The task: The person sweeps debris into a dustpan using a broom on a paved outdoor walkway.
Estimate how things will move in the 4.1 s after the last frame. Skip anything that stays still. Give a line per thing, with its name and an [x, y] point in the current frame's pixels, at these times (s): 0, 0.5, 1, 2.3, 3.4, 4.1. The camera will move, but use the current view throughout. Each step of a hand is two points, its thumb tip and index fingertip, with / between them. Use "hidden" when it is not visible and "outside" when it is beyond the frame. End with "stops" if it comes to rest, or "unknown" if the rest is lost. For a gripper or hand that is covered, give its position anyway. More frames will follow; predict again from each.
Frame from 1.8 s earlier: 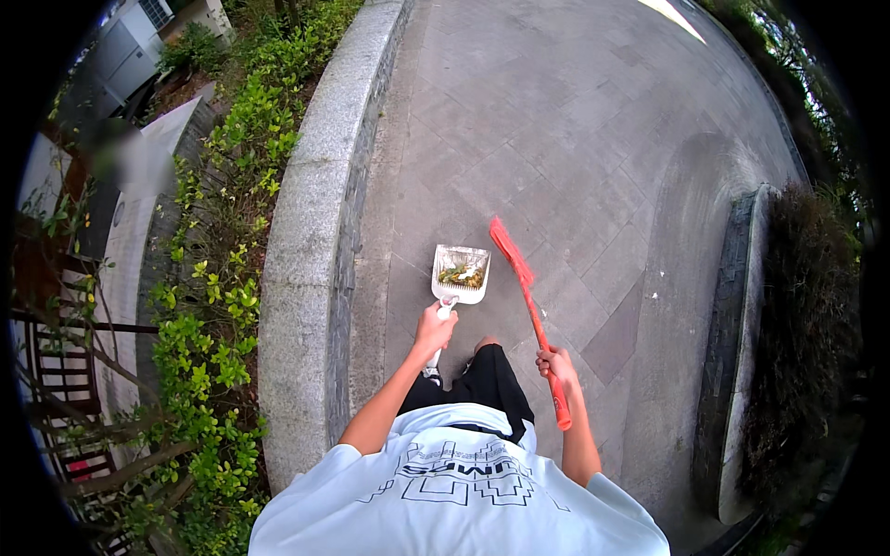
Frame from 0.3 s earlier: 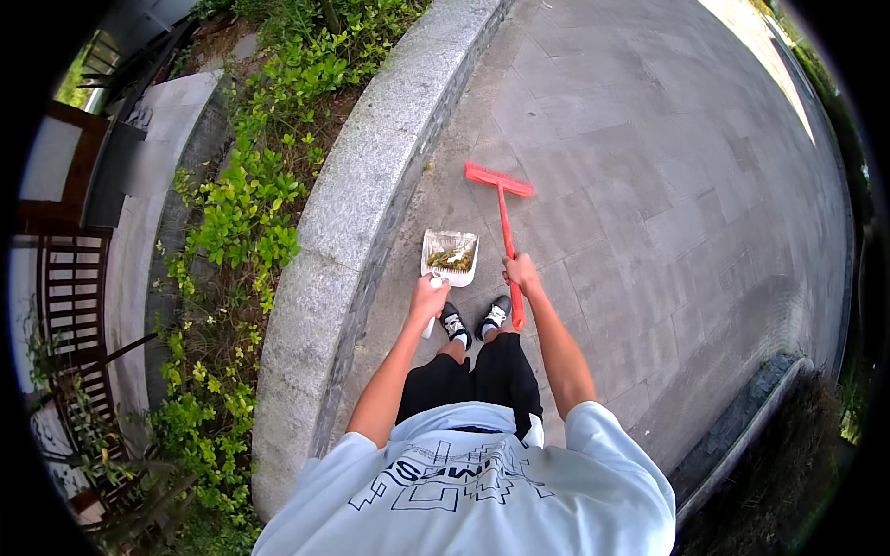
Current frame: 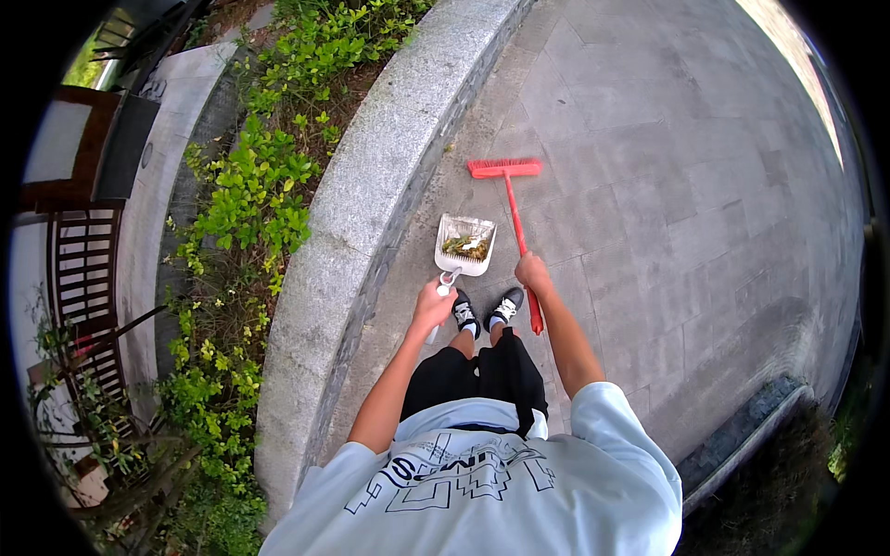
white long-handled dustpan: [463, 254] [462, 271] [457, 275] [456, 235] [494, 162] [336, 33]
red broom: [515, 215] [521, 269] [533, 221] [532, 237] [577, 193] [510, 90]
pile of leaves and litter: [464, 247] [462, 265] [458, 268] [457, 229] [494, 153] [332, 26]
left hand: [455, 292]/[453, 284] [457, 310]/[455, 302] [450, 330]/[448, 322] [464, 264]/[463, 261] [445, 250]/[444, 239] [287, 218]/[296, 215]
right hand: [523, 262]/[526, 263] [547, 322]/[549, 322] [548, 260]/[543, 263] [568, 285]/[566, 287] [599, 246]/[594, 250] [578, 135]/[573, 136]

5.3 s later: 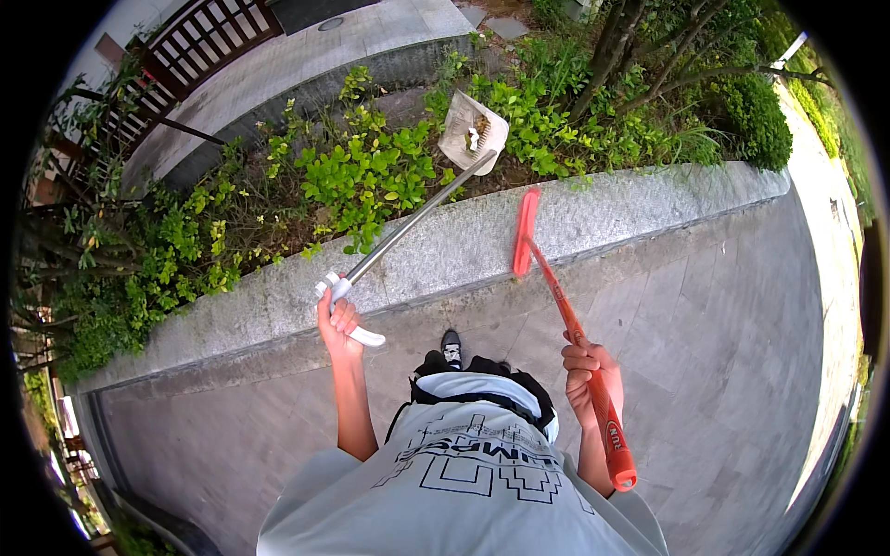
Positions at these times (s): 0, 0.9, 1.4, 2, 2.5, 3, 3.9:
white long-handled dustpan: [474, 142] [449, 113] [605, 201] [683, 347] [610, 353] [604, 327] [675, 338]
red broom: [555, 289] [541, 294] [578, 338] [618, 414] [617, 411] [605, 359] [673, 364]
left hand: [328, 293]/[343, 278] [344, 322]/[356, 303] [453, 362]/[455, 312] [602, 345]/[602, 336] [574, 369]/[570, 363] [589, 341]/[585, 339] [660, 352]/[656, 347]
right hand: [591, 342]/[573, 332] [575, 353]/[564, 342] [592, 400]/[576, 382] [603, 452]/[601, 445] [595, 433]/[595, 430] [581, 389]/[581, 392] [656, 388]/[654, 388]

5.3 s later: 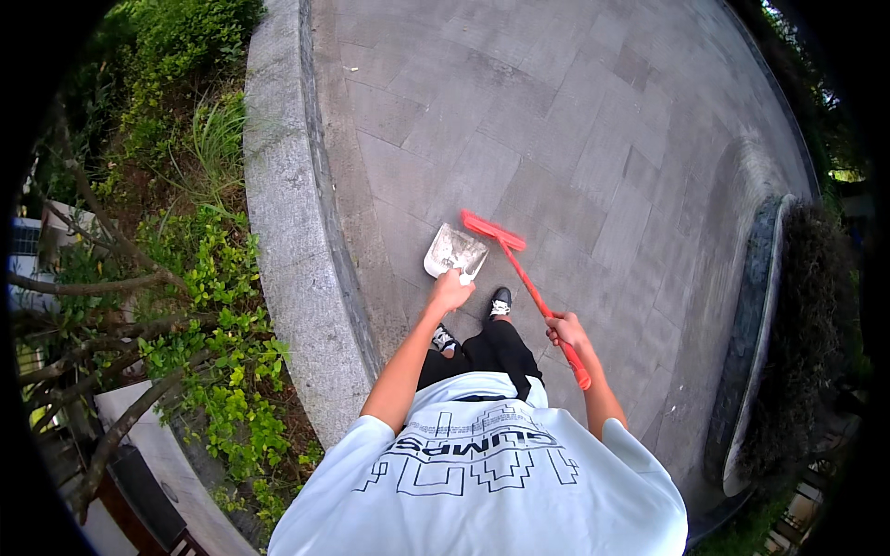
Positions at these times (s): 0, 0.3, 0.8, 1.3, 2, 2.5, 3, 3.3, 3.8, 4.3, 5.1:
white long-handled dustpan: [455, 256] [479, 234] [564, 148] [573, 136] [620, 154] [626, 166] [651, 179] [660, 199] stops
red broom: [526, 279] [556, 232] [600, 165] [594, 176] [652, 198] [634, 215] [678, 241] [676, 265] [656, 268] [679, 262] [675, 279]
left hand: [472, 284]/[464, 279] [484, 255]/[476, 250] [557, 172]/[549, 170] [566, 141]/[562, 143] [615, 170]/[607, 168] [631, 191]/[626, 186] [644, 203]/[639, 198] [652, 217]/[646, 211] [648, 213]/[645, 209] stops
right hand: [548, 319]/[544, 317] [572, 274]/[567, 272] [604, 192]/[600, 192] [613, 210]/[608, 210] [647, 219]/[642, 220] [642, 253]/[640, 255] [674, 275]/[672, 272] [661, 281]/[656, 284] [652, 306]/[649, 303] [677, 301]/[672, 298] [674, 309]/[669, 309]

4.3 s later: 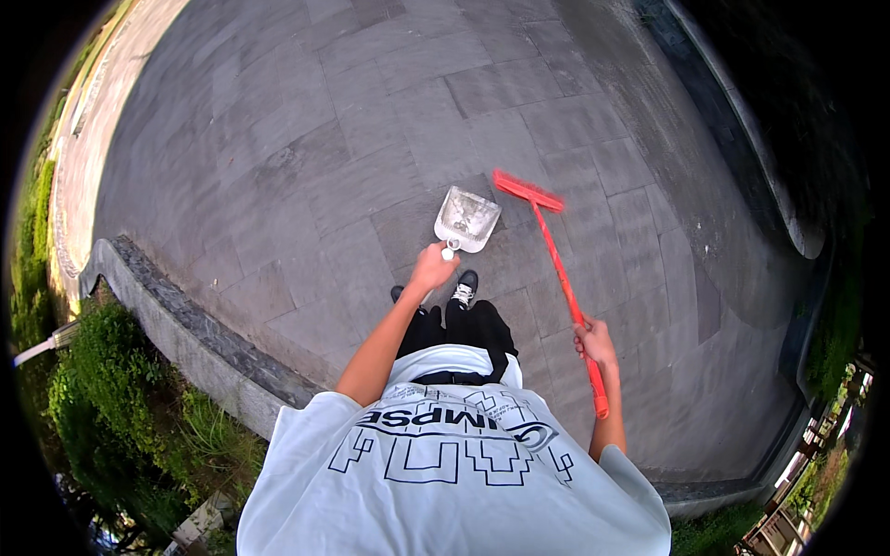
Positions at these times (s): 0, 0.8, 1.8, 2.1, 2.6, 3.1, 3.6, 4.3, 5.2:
white long-handled dustpan: [466, 224] [463, 226] [445, 268] [394, 330] [396, 381] [405, 378] [388, 376] [269, 285] [285, 146]
red broom: [556, 260] [570, 271] [534, 291] [505, 336] [471, 360] [457, 404] [468, 360] [367, 275] [333, 101]
left hand: [455, 259]/[455, 247] [461, 265]/[457, 253] [407, 318]/[406, 305] [373, 381]/[374, 365] [390, 417]/[390, 404] [397, 419]/[397, 407] [379, 423]/[378, 415] [287, 345]/[285, 332] [290, 171]/[292, 171]
right hand: [576, 326]/[574, 314] [586, 317]/[582, 316] [542, 343]/[540, 334] [510, 375]/[509, 370] [469, 397]/[469, 393] [481, 448]/[481, 437] [487, 401]/[487, 395] [407, 319]/[412, 318] [347, 122]/[352, 124]

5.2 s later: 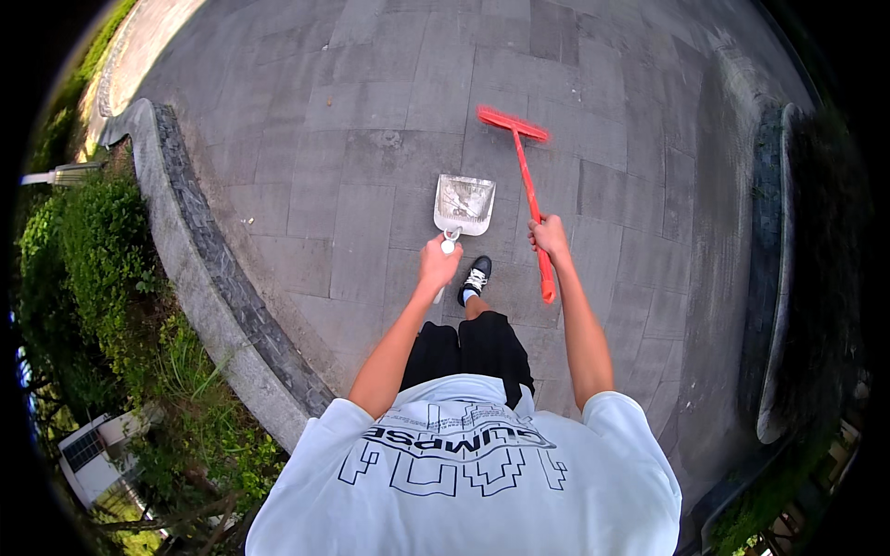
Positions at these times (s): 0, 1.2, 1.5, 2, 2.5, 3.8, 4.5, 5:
white long-handled dustpan: [463, 208] [454, 188] [375, 212] [272, 291] [210, 279] [189, 285] [233, 372] [250, 382]
red broom: [527, 181] [501, 156] [413, 164] [296, 234] [211, 222] [170, 250] [222, 374] [301, 411]
left hand: [459, 246]/[455, 240] [453, 219]/[451, 219] [386, 257]/[387, 257] [301, 310]/[302, 306] [231, 285]/[233, 286] [205, 287]/[208, 287] [249, 357]/[253, 361] [271, 373]/[277, 375]
right hand: [532, 220]/[531, 219] [541, 227]/[541, 229] [476, 220]/[478, 220] [355, 240]/[359, 240] [246, 214]/[249, 215] [172, 210]/[181, 211] [201, 325]/[210, 325] [284, 378]/[286, 377]

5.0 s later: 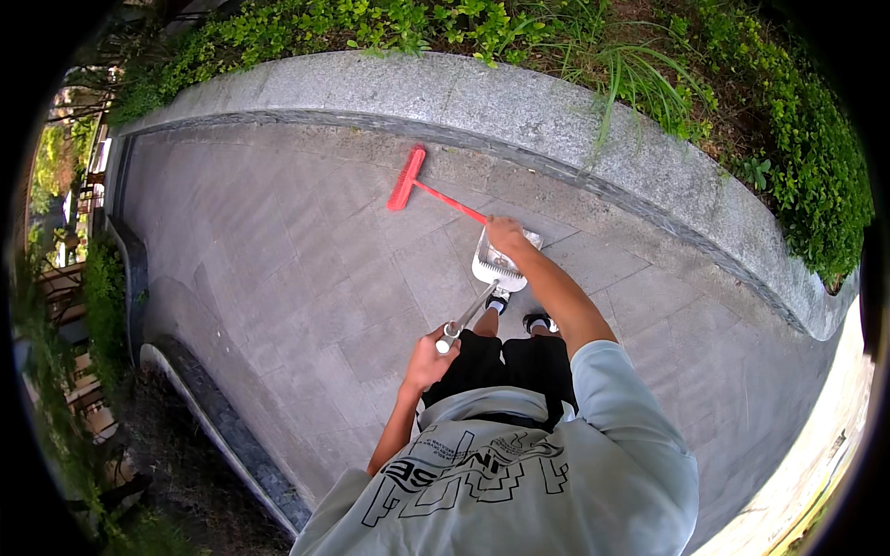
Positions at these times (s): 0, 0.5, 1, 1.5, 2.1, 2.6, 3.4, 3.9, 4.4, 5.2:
white long-handled dustpan: [501, 264] [500, 250] [516, 255] [532, 299] [573, 333] [572, 337] [582, 334] [602, 348] [619, 347] [671, 334]
red broom: [448, 200] [548, 231] [512, 214] [612, 271] [578, 255] [627, 288] [646, 299] [632, 301] [683, 339] [711, 350]
left hand: [457, 343]/[457, 328] [441, 338]/[445, 316] [434, 347]/[440, 326] [476, 357]/[475, 343] [483, 404]/[478, 403] [496, 392]/[494, 386] [534, 374]/[533, 366] [551, 376]/[547, 372] [566, 370]/[562, 367] [610, 356]/[605, 356]
right hand: [491, 228]/[492, 224] [624, 309]/[624, 298] [580, 263]/[579, 251] [671, 351]/[673, 341] [631, 303]/[628, 295] [682, 363]/[681, 350] [696, 369]/[697, 360] [677, 363]/[678, 357] [707, 415]/[709, 408] [720, 425]/[722, 417]

